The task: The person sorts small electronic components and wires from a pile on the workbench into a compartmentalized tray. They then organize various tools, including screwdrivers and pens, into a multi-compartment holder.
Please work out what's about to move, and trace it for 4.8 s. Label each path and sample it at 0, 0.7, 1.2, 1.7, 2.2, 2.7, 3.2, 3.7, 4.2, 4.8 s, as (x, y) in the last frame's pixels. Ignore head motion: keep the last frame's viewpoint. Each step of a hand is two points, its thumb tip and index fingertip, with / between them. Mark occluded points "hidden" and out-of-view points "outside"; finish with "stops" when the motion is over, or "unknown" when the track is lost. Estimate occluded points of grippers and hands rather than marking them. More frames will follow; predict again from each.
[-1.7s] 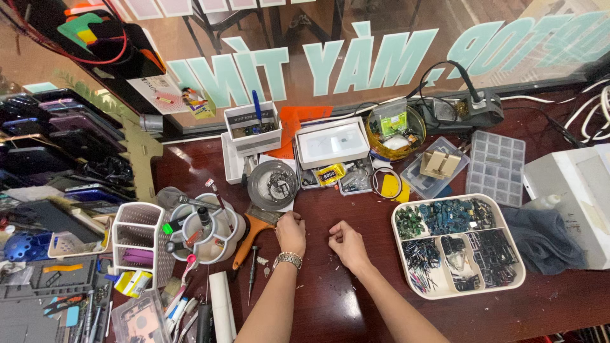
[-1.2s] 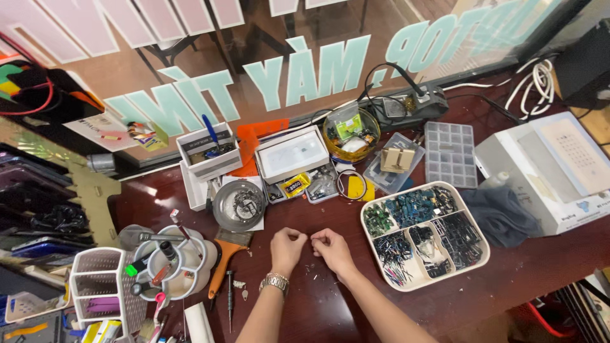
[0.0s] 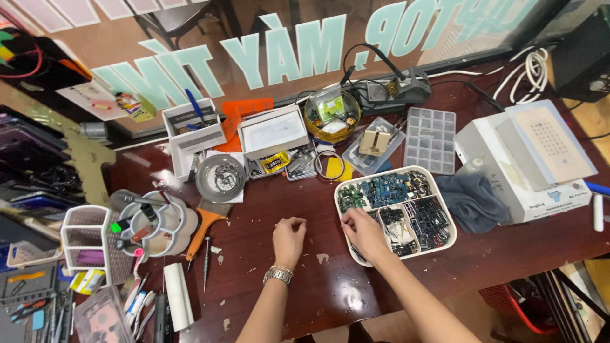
left hand: (303, 224)/(302, 222) (289, 251)/(283, 247) (287, 246)/(283, 246) (289, 247)/(287, 246) (356, 222)/(357, 223) (324, 209)/(323, 210) (287, 244)/(285, 240) (293, 247)/(291, 244) (286, 239)/(284, 234) (327, 222)/(327, 221)
right hand: (344, 227)/(347, 222) (306, 258)/(310, 255) (306, 256)/(309, 252) (299, 252)/(302, 249) (362, 221)/(363, 220) (344, 225)/(345, 220) (306, 256)/(309, 252) (306, 248)/(305, 243) (303, 245)/(297, 239) (338, 221)/(341, 220)

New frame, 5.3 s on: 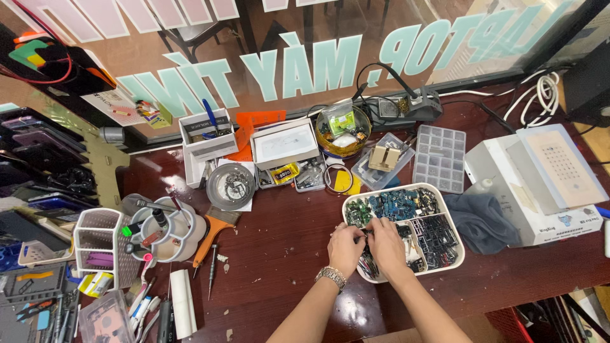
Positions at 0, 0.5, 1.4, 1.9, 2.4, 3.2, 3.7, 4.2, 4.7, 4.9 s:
left hand: (362, 239)/(360, 236) (284, 256)/(284, 247) (325, 243)/(324, 242) (368, 239)/(369, 234) (285, 240)/(283, 238) (298, 230)/(295, 231) (293, 223)/(292, 220) (316, 230)/(318, 230) (368, 228)/(368, 231) (370, 231)/(367, 228)
right hand: (369, 234)/(370, 230) (299, 260)/(298, 251) (328, 242)/(330, 239) (371, 237)/(371, 230) (303, 258)/(304, 250) (323, 241)/(325, 239) (319, 236)/(322, 233) (322, 232)/(326, 231) (377, 230)/(376, 227) (375, 232)/(377, 222)

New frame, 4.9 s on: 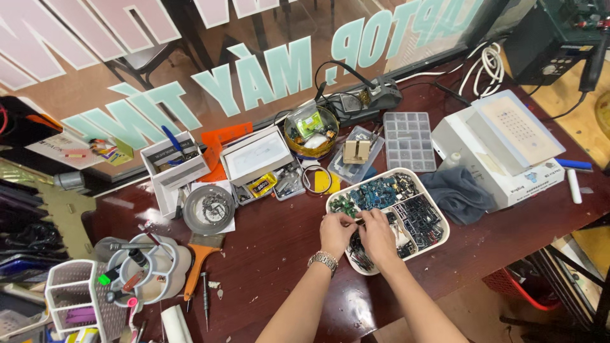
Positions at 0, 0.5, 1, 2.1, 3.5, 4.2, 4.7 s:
left hand: (355, 225)/(352, 223) (257, 262)/(255, 258) (259, 272)/(255, 269) (333, 235)/(334, 235) (216, 303)/(213, 306) (232, 268)/(234, 268) (328, 230)/(330, 230)
right hand: (360, 225)/(360, 215) (298, 266)/(298, 262) (290, 284)/(291, 281) (342, 236)/(343, 232) (226, 288)/(222, 282) (240, 269)/(242, 267) (335, 232)/(333, 227)

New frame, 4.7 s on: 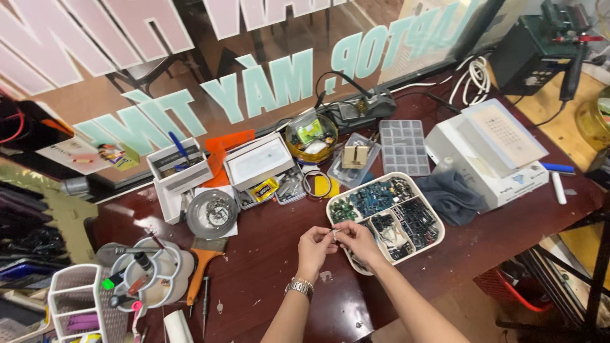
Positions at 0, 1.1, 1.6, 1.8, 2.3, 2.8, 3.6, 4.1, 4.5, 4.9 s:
round metal bowl of small parts: (212, 213) (212, 213) (212, 213) (212, 213) (212, 215) (246, 235) (269, 234) (277, 237) stops
white sheet of paper: (231, 230) (231, 230) (231, 230) (231, 230) (230, 234) (228, 215) (293, 258) stops
orange-handled paintbrush: (202, 265) (202, 265) (202, 265) (202, 265) (202, 265) (202, 265) (202, 265) (216, 248) (225, 255) (227, 257)
left hand: (331, 232)/(332, 233) (374, 221)/(373, 218) (290, 233)/(284, 230) (242, 236)/(240, 236) (211, 238)/(212, 244) (246, 254)/(231, 253) (248, 252)/(236, 249) (225, 266)/(209, 259) (216, 277)/(210, 272) (216, 313)/(217, 310)
right hand: (337, 235)/(335, 230) (378, 219)/(378, 215) (304, 231)/(304, 226) (268, 235)/(267, 229) (232, 226)/(241, 220) (273, 233)/(270, 229) (283, 227)/(281, 206) (236, 254)/(237, 248) (233, 264)/(234, 255) outside

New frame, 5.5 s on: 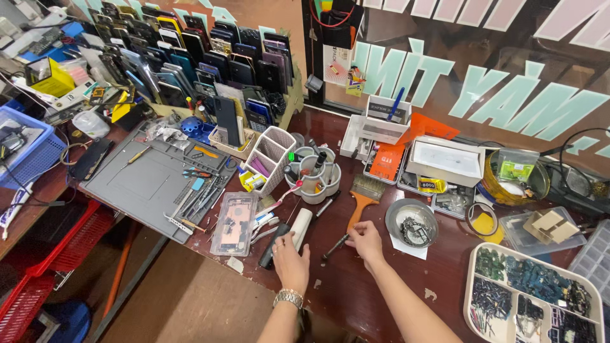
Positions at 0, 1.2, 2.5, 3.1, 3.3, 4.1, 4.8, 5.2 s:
slim dark precision screwdriver: (335, 247) (321, 222) stops
white roll: (299, 229) (386, 222) stops
yellow glue tube: (252, 179) (252, 179) (252, 179) (241, 199) (242, 200) (257, 173) (241, 132) (242, 132)
left hand: (304, 246)/(293, 234) (307, 216)/(307, 209) (242, 179)/(244, 173) (235, 195)/(236, 191) (240, 192)/(239, 188) (246, 173)/(251, 171) (232, 154)/(238, 145) (247, 157)/(248, 166)
right hand: (350, 230)/(355, 227) (331, 215)/(340, 207) (279, 178)/(284, 185) (240, 210)/(254, 204) (246, 204)/(256, 200) (276, 173)/(275, 174) (249, 140)/(254, 133) (261, 141)/(267, 132)

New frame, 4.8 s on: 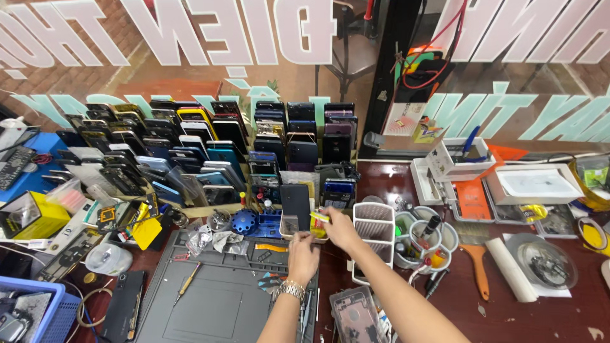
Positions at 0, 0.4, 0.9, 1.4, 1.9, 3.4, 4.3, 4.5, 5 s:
slim dark precision screwdriver: (421, 285) (421, 285) (421, 285) (425, 284) (430, 267) (290, 243) (240, 211) (244, 212) hidden
left hand: (315, 247)/(314, 233) (338, 246)/(340, 255) (396, 264)/(400, 269) (429, 306)/(426, 297) (425, 277)/(423, 278) (283, 259)/(282, 251) (234, 224)/(234, 212) (236, 223)/(235, 210) (294, 271)/(295, 271)
right hand: (324, 223)/(325, 213) (348, 223)/(347, 209) (445, 258)/(440, 268) (432, 283)/(435, 291) (451, 255)/(450, 251) (292, 238)/(291, 234) (230, 206)/(231, 202) (234, 207)/(232, 198) (298, 264)/(298, 264)

